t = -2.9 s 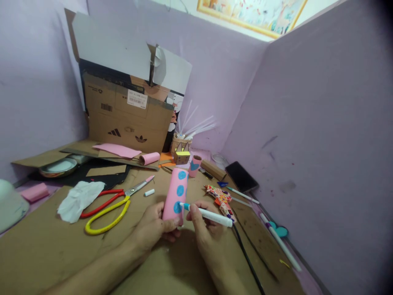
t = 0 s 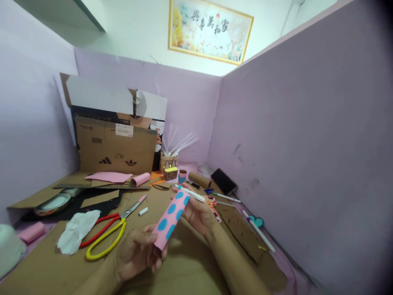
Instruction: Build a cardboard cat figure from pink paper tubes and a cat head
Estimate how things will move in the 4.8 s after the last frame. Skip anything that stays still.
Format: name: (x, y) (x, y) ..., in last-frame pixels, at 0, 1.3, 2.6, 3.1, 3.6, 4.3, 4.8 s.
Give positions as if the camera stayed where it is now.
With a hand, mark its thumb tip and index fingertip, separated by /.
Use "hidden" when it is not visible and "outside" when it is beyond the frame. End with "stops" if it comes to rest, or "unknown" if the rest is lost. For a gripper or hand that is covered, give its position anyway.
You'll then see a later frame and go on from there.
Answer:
pink tube with blue dots: (171, 218) (158, 204) hidden (116, 193) (120, 200) stops
white marker with blue tip: (191, 193) (198, 199) (205, 195) (174, 204) (150, 210) (182, 202) (176, 209)
small white marker cap: (143, 211) (143, 211) (143, 211) (143, 211) (143, 213) (148, 211) (155, 215)
left hand: (158, 237)/(165, 237) (147, 212)/(147, 205) unknown
right hand: (189, 197)/(184, 186) (188, 195)/(192, 190) (195, 191)/(198, 188) (168, 209)/(164, 197) (151, 216)/(143, 210) (176, 199)/(170, 202) (168, 203)/(165, 214)

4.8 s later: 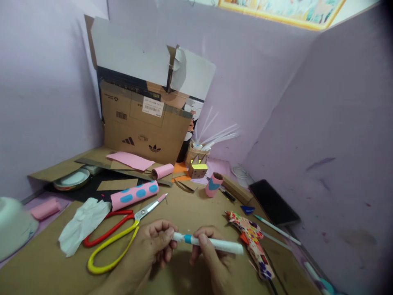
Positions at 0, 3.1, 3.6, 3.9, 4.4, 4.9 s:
white marker with blue tip: (212, 243) hidden hidden hidden hidden (334, 280)
cardboard cat head with yellow top: (198, 170) (198, 170) (196, 169) (197, 160) (175, 222) (161, 204)
right hand: (200, 232)/(192, 242) (228, 169)/(226, 165) (192, 158)/(193, 156) (197, 152)/(198, 152) (175, 205)/(161, 203) (210, 208)/(209, 200)

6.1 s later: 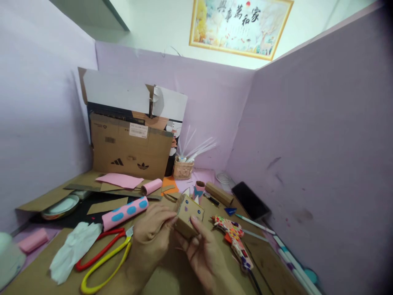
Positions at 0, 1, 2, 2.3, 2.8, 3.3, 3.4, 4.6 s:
cardboard cat head with yellow top: (189, 216) (188, 215) (194, 210) (188, 214) (190, 208) (186, 216) stops
left hand: (174, 216)/(180, 220) (173, 226)/(174, 213) unknown
right hand: (190, 216)/(189, 214) (195, 216)/(187, 212) (193, 218)/(196, 206) (183, 226)/(195, 212) (187, 220)/(197, 201) (189, 249)/(188, 240) (184, 253)/(180, 252) (157, 218)/(154, 219)

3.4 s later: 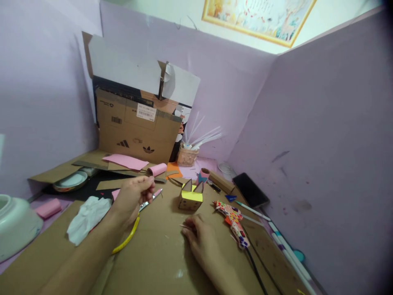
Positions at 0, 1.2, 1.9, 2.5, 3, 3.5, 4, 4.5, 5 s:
left hand: (156, 179)/(153, 187) (140, 176)/(136, 185) (140, 182)/(136, 192) (150, 178)/(153, 185) (182, 207)/(176, 213) (181, 217)/(172, 222) (178, 200)/(167, 213) (182, 213)/(179, 226) (179, 213)/(174, 224)
right hand: (188, 229)/(184, 228) (163, 198)/(159, 199) (160, 192)/(155, 196) (165, 221)/(163, 237) (176, 216)/(187, 231) (175, 223)/(183, 231) (193, 207)/(188, 216) (186, 211)/(187, 231) (182, 213)/(179, 214)

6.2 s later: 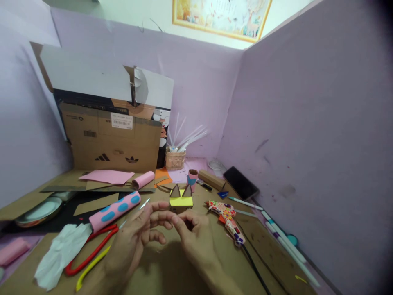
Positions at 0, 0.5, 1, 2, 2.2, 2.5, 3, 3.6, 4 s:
cardboard cat head with yellow top: (181, 202) (181, 202) (181, 202) (148, 202) (151, 205) (160, 207) (167, 215) (184, 208) (196, 193)
short pink tube with blue heart: (192, 179) (192, 179) (193, 179) (166, 241) (166, 238) (170, 231) (176, 244) (178, 233) (172, 236)
left hand: (154, 201)/(167, 205) (148, 199)/(148, 209) (175, 215)/(174, 188) (148, 201)/(148, 188) (151, 204)/(145, 184) (160, 213)/(153, 192) (171, 220)/(164, 197) (185, 244)/(186, 227) (188, 248)/(180, 236)
right hand: (173, 215)/(170, 227) (212, 192)/(213, 199) (190, 173)/(189, 173) (160, 251)/(156, 230) (160, 253)/(156, 229) (162, 248)/(161, 227) (171, 246)/(179, 190) (184, 222)/(184, 197) (199, 196)/(196, 194)

